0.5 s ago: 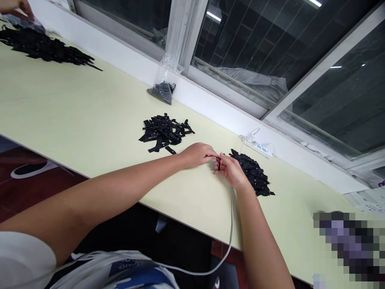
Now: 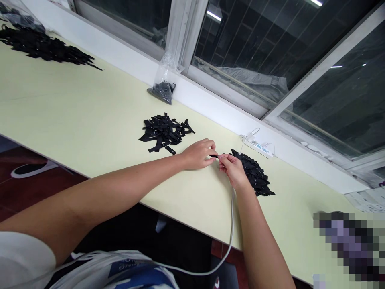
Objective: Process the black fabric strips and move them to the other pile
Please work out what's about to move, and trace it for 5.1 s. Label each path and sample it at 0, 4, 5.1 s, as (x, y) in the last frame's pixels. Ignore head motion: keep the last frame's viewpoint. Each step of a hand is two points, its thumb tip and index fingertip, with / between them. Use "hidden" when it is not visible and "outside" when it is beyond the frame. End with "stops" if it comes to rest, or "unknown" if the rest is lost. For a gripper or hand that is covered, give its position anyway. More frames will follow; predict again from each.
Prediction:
right hand: (218, 156)/(219, 159) (245, 141)/(241, 138) (212, 155)/(212, 156)

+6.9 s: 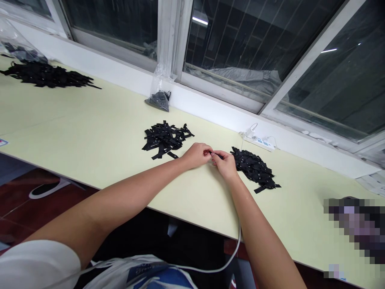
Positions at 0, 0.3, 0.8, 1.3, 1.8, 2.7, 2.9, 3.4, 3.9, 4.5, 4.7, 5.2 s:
left hand: (208, 155)/(213, 156) (207, 155)/(211, 155) (207, 154)/(210, 156) (207, 153)/(213, 153) (209, 153)/(213, 155) (209, 152)/(210, 154) (209, 150)/(210, 152) (209, 142)/(206, 149) (209, 145)/(206, 151) (210, 155)/(212, 154) (209, 154)/(211, 155) (207, 154)/(210, 154)
right hand: (211, 154)/(209, 153) (210, 154)/(207, 153) (210, 154)/(207, 152) (211, 151)/(210, 152) (211, 152)/(213, 154) (213, 153)/(212, 155) (214, 153)/(213, 155) (215, 154)/(214, 155) (226, 155)/(230, 154) (216, 162)/(214, 163) (216, 162)/(213, 163) (218, 158)/(216, 158)

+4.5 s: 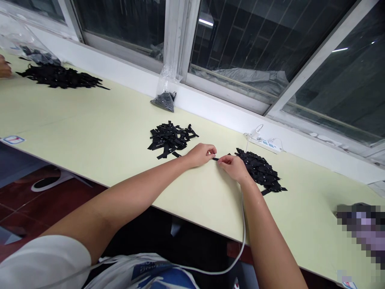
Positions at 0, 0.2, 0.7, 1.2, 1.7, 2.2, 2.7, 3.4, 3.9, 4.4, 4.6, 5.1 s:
black fabric strip: (218, 160) (218, 160) (220, 159) (220, 155) (225, 156) (222, 156) (214, 153) (214, 154) (218, 154) stops
right hand: (220, 163)/(218, 164) (220, 163)/(218, 164) (222, 158)/(220, 159) (225, 155)/(224, 156) (221, 155)/(221, 153) (219, 156)/(218, 154) (218, 156)/(217, 156) (218, 155)/(218, 156) (220, 154)/(220, 154) (219, 162)/(221, 162) stops

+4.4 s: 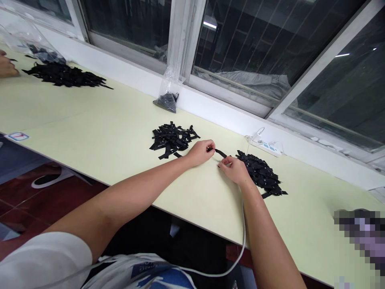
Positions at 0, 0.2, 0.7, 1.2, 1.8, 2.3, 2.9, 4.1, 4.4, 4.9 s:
black fabric strip: (219, 152) (218, 151) (219, 154) (221, 163) (221, 163) (218, 159) (238, 153) hidden hidden hidden
left hand: (213, 152)/(214, 152) (213, 152)/(214, 152) (212, 153)/(214, 153) (219, 165)/(221, 165) (218, 162)/(218, 161) (217, 162)/(218, 162) (219, 154)/(220, 154) (195, 143)/(195, 145) (196, 138)/(199, 140) (219, 157)/(221, 159)
right hand: (221, 164)/(222, 164) (221, 166)/(220, 167) (222, 165)/(219, 166) (224, 158)/(225, 157) (220, 159)/(222, 160) (217, 161)/(223, 161) (243, 155)/(244, 154) (240, 159)/(238, 159) (238, 158)/(236, 159) (221, 157)/(219, 154)

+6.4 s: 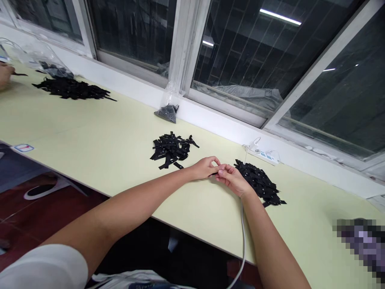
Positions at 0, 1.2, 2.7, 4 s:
black fabric strip: (214, 174) (217, 166) (213, 168) (217, 167)
left hand: (226, 168)/(221, 168) (215, 169)/(219, 167) (212, 169)/(215, 173) (212, 166)/(213, 168)

